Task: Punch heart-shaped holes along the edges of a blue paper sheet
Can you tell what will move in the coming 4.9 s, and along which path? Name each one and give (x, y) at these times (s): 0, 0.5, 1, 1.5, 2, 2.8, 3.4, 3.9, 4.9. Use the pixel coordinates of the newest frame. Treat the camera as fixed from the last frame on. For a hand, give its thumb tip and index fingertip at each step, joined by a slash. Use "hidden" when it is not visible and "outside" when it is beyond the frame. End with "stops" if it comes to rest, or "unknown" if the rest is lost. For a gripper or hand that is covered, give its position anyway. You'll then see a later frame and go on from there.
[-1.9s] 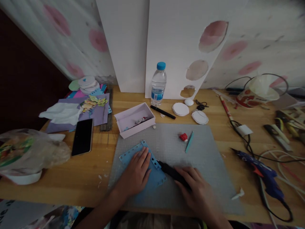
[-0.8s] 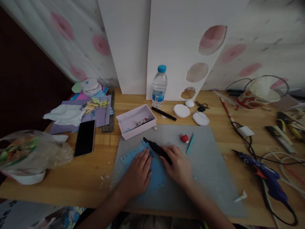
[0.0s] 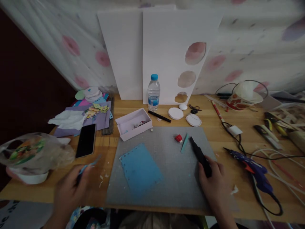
blue paper sheet: (141, 169) (141, 169) (141, 169) (144, 171) (140, 143) (152, 186) (151, 186) (154, 192) (154, 192)
black utility knife: (201, 157) (200, 157) (200, 158) (201, 156) (197, 143) (199, 155) stops
red craft hole punch: (179, 138) (179, 138) (179, 138) (179, 138) (179, 138) (187, 162) (156, 161) stops
pale pink cardboard box: (134, 124) (134, 124) (134, 124) (134, 124) (134, 124) (158, 165) (151, 148) stops
right hand: (200, 163)/(205, 156) (200, 164)/(204, 156) (200, 164)/(204, 156) (202, 164)/(205, 156) (191, 152)/(191, 142) (185, 166)/(186, 156) (154, 172)/(153, 163) (153, 169)/(152, 160) (151, 174)/(152, 165)

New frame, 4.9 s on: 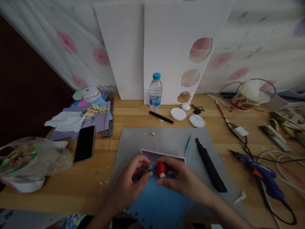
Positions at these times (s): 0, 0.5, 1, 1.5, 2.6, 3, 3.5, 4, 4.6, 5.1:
red craft hole punch: (161, 169) (158, 167) (159, 167) (157, 169) (160, 162) (163, 163) (161, 165) (162, 168) (163, 173) (165, 172)
left hand: (150, 171)/(150, 166) (146, 168)/(147, 168) (148, 170)/(148, 170) (160, 184)/(154, 168) (153, 174)/(148, 177) (148, 176)/(142, 181) (151, 175)/(143, 182) unknown
right hand: (156, 183)/(156, 172) (155, 178)/(154, 169) (153, 176)/(156, 169) (154, 175)/(155, 170) (159, 170)/(157, 161) (160, 172)/(156, 160) (160, 175)/(154, 155) (160, 182)/(157, 162) (161, 182)/(163, 177) (163, 181)/(165, 177)

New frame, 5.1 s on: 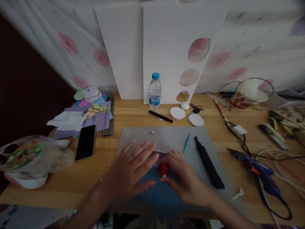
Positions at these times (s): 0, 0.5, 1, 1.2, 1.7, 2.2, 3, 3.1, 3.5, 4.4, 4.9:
blue paper sheet: (161, 194) (161, 193) (160, 195) (159, 196) (155, 195) (158, 196) (157, 197) (158, 197) (157, 193) (141, 187) (143, 181)
red craft hole punch: (163, 169) (164, 168) (160, 168) (158, 168) (157, 167) (158, 167) (157, 168) (157, 169) (160, 164) (170, 159) (168, 166)
left hand: (153, 180)/(158, 157) (152, 173)/(155, 162) (164, 187)/(160, 168) (164, 186)/(155, 171) (152, 171)/(147, 176) (157, 187)/(151, 173) (165, 185)/(154, 173) (165, 184)/(154, 173) (159, 178)/(156, 166) (135, 169)/(133, 165) (132, 163)/(131, 161)
right hand: (161, 177)/(164, 173) (161, 176)/(163, 172) (159, 175)/(160, 171) (158, 175)/(159, 174) (155, 175)/(157, 170) (156, 175)/(159, 173) (160, 177)/(160, 174) (161, 176)/(158, 173) (159, 175)/(159, 167) (169, 166)/(166, 157) (166, 176)/(165, 168)

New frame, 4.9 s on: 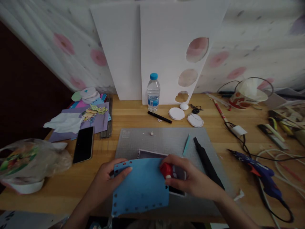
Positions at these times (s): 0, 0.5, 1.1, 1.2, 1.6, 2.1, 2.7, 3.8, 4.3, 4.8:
blue paper sheet: (141, 186) (125, 186) (135, 189) (135, 189) (132, 187) (135, 188) (135, 186) (157, 186) (168, 216) (167, 202)
red craft hole punch: (166, 170) (170, 172) (168, 177) (168, 177) (167, 177) (167, 176) (167, 177) (133, 163) (148, 169) (149, 167)
left hand: (130, 166)/(129, 164) (116, 165)/(115, 165) (125, 165)/(124, 165) (126, 164)/(125, 165) (123, 163)/(123, 162) (124, 165)/(123, 164) (124, 166)/(122, 164) (130, 158)/(133, 160) (147, 166)/(150, 171) (151, 163)/(152, 166)
right hand: (165, 181)/(163, 172) (169, 181)/(164, 168) (167, 190)/(160, 175) (167, 189)/(160, 174) (167, 191)/(162, 177) (168, 190)/(160, 171) (166, 189)/(161, 173) (167, 178)/(164, 163) (170, 176)/(169, 181) (164, 169)/(165, 176)

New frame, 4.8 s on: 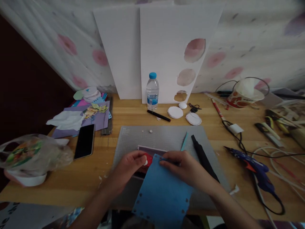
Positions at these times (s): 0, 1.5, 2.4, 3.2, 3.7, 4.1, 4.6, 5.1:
blue paper sheet: (163, 192) (165, 194) (166, 196) (163, 189) (161, 191) (168, 189) (173, 193) (171, 192)
red craft hole punch: (147, 160) (150, 166) (149, 167) (151, 163) stops
left hand: (148, 156)/(150, 160) (153, 172)/(152, 163) (155, 171)/(154, 165) (156, 169)/(157, 162) (155, 169)/(160, 162) (154, 167)/(154, 159) (148, 154)/(153, 160) (152, 164)/(153, 161)
right hand: (161, 162)/(162, 169) (158, 164)/(160, 172) (157, 164)/(158, 171) (155, 167)/(154, 159) (149, 174)/(147, 164) (168, 167)/(169, 169) (171, 162)/(172, 168) (168, 161)/(167, 166)

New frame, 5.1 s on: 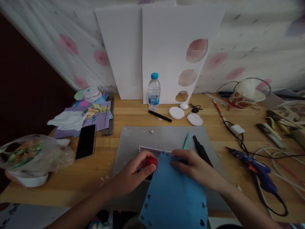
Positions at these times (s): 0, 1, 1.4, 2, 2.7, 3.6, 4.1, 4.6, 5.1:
blue paper sheet: (174, 193) (170, 195) (172, 188) (167, 192) (169, 192) (180, 191) (180, 194) (173, 188) (160, 185)
red craft hole punch: (152, 163) (151, 167) (154, 167) (152, 164) (155, 165) (149, 161) (144, 163) (144, 159) (148, 159)
left hand: (154, 165)/(155, 162) (158, 174)/(156, 163) (160, 172)/(159, 168) (159, 170)/(157, 163) (158, 170)/(160, 165) (150, 169)/(155, 152) (143, 166)/(157, 158) (154, 159)/(155, 156) (152, 168)/(155, 147)
right hand: (170, 162)/(169, 167) (168, 165)/(164, 168) (161, 179)/(155, 157) (161, 166)/(172, 173) (155, 180)/(153, 167) (181, 176)/(175, 169) (184, 178)/(179, 174) (178, 172)/(177, 171) (168, 162)/(164, 155)

